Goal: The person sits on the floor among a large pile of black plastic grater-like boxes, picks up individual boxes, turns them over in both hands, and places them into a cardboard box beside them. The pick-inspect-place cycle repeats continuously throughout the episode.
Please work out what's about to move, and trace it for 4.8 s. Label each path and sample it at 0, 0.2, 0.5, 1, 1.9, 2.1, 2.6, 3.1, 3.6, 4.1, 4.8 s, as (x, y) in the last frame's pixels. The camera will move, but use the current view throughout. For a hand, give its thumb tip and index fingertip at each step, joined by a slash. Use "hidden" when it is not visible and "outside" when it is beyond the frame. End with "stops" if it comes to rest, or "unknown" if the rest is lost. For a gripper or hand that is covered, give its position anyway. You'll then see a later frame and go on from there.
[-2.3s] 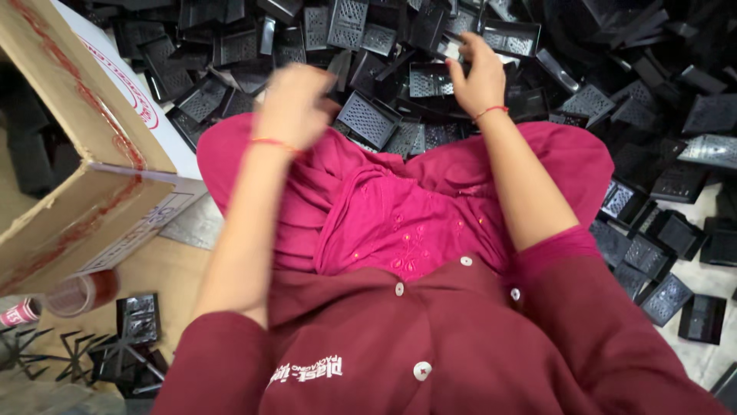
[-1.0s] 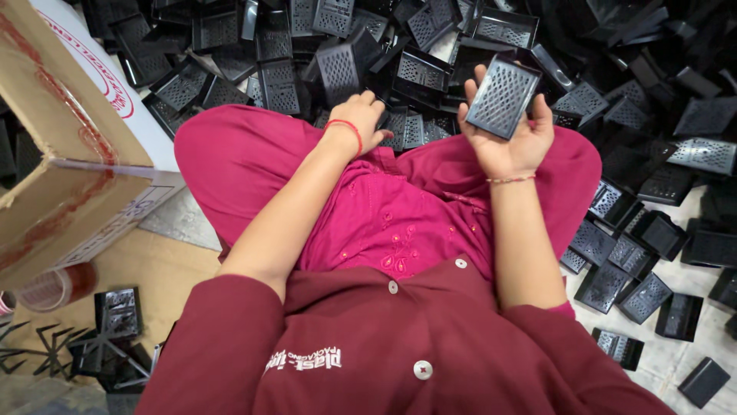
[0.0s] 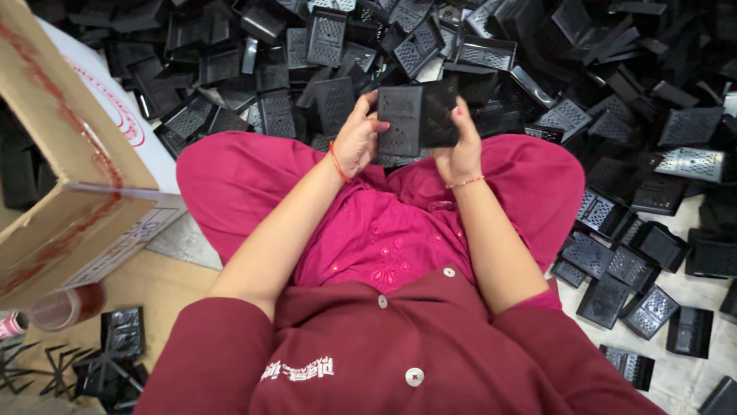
black perforated plastic box half: (439, 113) (415, 124) (423, 123) (405, 124) (387, 102) (387, 104) (384, 123) (230, 135) (24, 152) hidden hidden
black perforated plastic box half: (398, 120) (391, 125) (372, 113) (392, 122) (378, 102) (379, 106) (380, 128) (224, 140) (22, 156) hidden hidden
black perforated plastic box half: hidden hidden hidden hidden hidden hidden hidden (361, 122) (358, 116) (425, 98) (405, 119)
black perforated plastic box half: hidden hidden hidden hidden hidden hidden hidden hidden hidden (372, 125) (391, 123)
left hand: (389, 123)/(390, 87) (385, 116)/(382, 92) (367, 111)/(387, 105) (394, 132)/(395, 92) (359, 99)/(378, 80) (355, 92)/(375, 77) (356, 86)/(360, 99) unknown
right hand: (457, 110)/(446, 87) (426, 130)/(416, 106) (430, 131)/(429, 102) (408, 141)/(409, 113) (398, 143)/(419, 101) (407, 131)/(414, 109) (398, 139)/(402, 125) (386, 147)/(389, 134) (360, 149)/(370, 134) (439, 115)/(453, 89) (407, 125)/(415, 101)

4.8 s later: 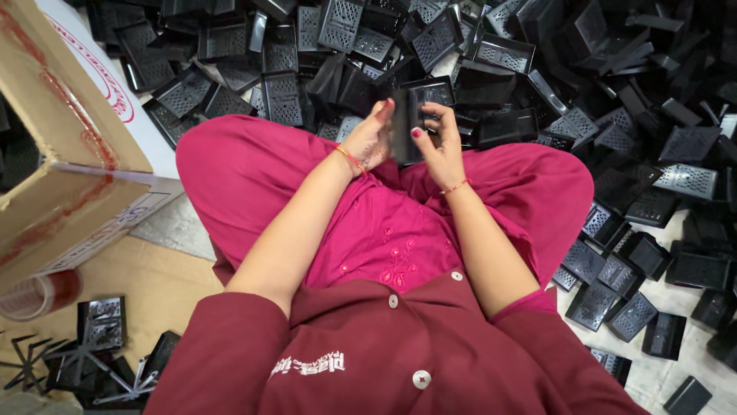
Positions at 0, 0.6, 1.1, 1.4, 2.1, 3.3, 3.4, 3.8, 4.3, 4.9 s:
black perforated plastic box half: (415, 124) (405, 120) (406, 124) (402, 124) (393, 107) (385, 125) (378, 120) (397, 108) hidden hidden
black perforated plastic box half: (400, 127) (396, 125) (398, 127) (396, 128) (386, 113) (382, 131) (376, 125) (395, 112) hidden hidden
black perforated plastic box half: (428, 92) (428, 92) (428, 92) (428, 92) (428, 92) (428, 92) (428, 92) (428, 92) (418, 95) (399, 86)
left hand: (392, 104)/(403, 103) (398, 121)/(401, 84) (401, 137)/(404, 96) (399, 139)/(403, 98) (372, 99)/(388, 76) (336, 82)/(358, 105) (329, 78)/(355, 102) (394, 97)/(384, 86) unknown
right hand: (414, 130)/(425, 106) (422, 130)/(424, 102) (416, 138)/(413, 111) (413, 150)/(412, 105) (415, 142)/(419, 109) (397, 148)/(403, 123) (393, 148)/(397, 125) (408, 118)/(402, 115) (413, 113)/(419, 90) (409, 106)/(418, 98)

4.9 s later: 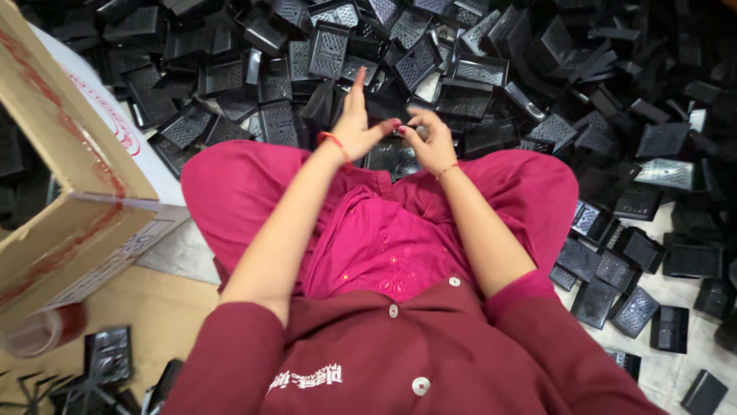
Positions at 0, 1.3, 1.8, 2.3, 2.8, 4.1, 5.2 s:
black perforated plastic box half: (388, 106) (387, 114) (382, 128) (392, 160) (382, 116) (389, 111) (391, 116)
black perforated plastic box half: hidden (485, 28) (407, 118) (404, 167) (394, 126) (404, 120) (404, 126)
left hand: (392, 119)/(354, 62) (381, 109)/(409, 97) (374, 98)/(386, 87) (402, 123)/(426, 133) (387, 115)/(390, 96) (402, 128)/(398, 94) (402, 133)/(400, 98)
right hand: (400, 125)/(408, 117) (489, 16)/(488, 5) (422, 116)/(403, 90) (407, 125)/(406, 111) (399, 132)/(392, 108) (416, 131)/(408, 104) (418, 138)/(404, 115)

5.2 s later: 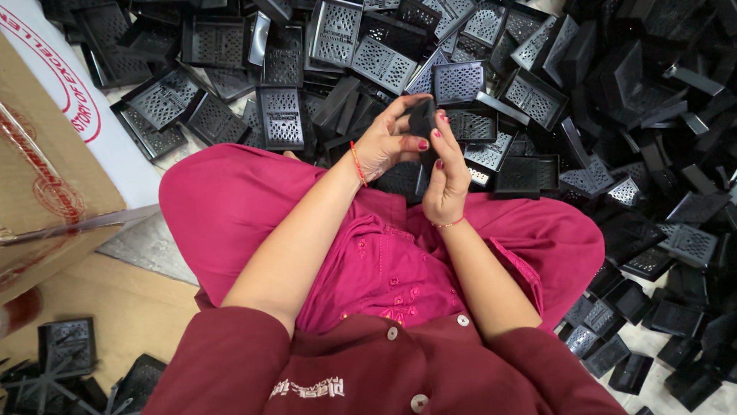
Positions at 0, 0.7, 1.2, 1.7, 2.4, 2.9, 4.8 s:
black perforated plastic box half: (420, 138) (423, 135) (425, 138) (423, 137) (421, 133) (422, 136) outside
black perforated plastic box half: (427, 138) (431, 135) (436, 140) (431, 137) (428, 133) (429, 137) outside
left hand: (423, 144)/(428, 97) (422, 146)/(430, 97) (423, 149)/(433, 97) (421, 146)/(431, 95) (420, 149)/(429, 96) (422, 152)/(430, 101) outside
right hand: (442, 159)/(432, 131) (441, 163)/(434, 132) (435, 157)/(444, 122) (446, 154)/(441, 125) (441, 155)/(434, 127) (440, 169)/(435, 116) (470, 114)/(479, 124)

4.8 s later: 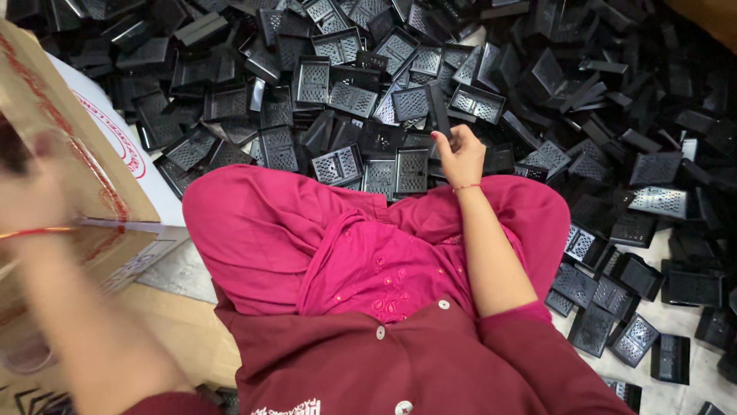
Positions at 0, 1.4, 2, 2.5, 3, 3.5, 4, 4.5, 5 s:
black perforated plastic box half: (438, 112) (370, 139) (388, 153) (387, 158) (386, 157) (387, 159) (386, 156) (383, 146) (377, 145)
black perforated plastic box half: hidden (438, 89) (397, 150) (394, 156) (392, 155) (394, 158) (393, 154) (388, 141) (380, 141)
left hand: (47, 137)/(18, 117) (347, 116)/(381, 107) (386, 159)/(389, 116) (388, 165)/(388, 122) (387, 162)/(389, 126) (387, 162)/(390, 128) (390, 165)/(394, 129) (367, 133)/(373, 113) (371, 125)/(370, 128)
right hand: (435, 133)/(444, 140) (421, 102)/(441, 77) (404, 168)/(404, 141) (402, 166)/(397, 141) (401, 169)/(397, 144) (400, 167)/(395, 139) (400, 168)/(396, 140) (397, 171)/(405, 133) (391, 167)/(393, 157)

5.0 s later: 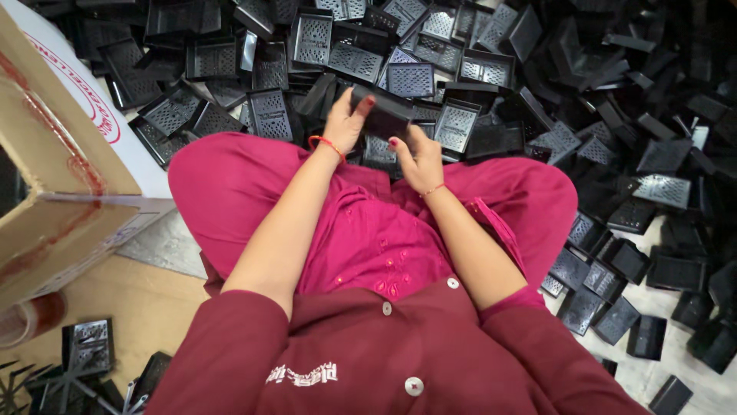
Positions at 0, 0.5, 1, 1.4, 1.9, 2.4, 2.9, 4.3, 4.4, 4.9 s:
black perforated plastic box half: hidden hidden (410, 133) (391, 132) (365, 131) (372, 137) (375, 132) (361, 137) (359, 139) (362, 132)
black perforated plastic box half: hidden hidden hidden hidden hidden hidden (431, 72) (368, 136) (365, 138) (369, 130)
right hand: (393, 140)/(396, 129) (376, 144)/(377, 137) (405, 139)/(416, 108) (413, 133)/(416, 108) (421, 130)/(428, 111) (402, 91)/(426, 37) (407, 88)/(427, 71) (359, 176)/(366, 142) (358, 182)/(369, 142) (368, 166)/(360, 150)

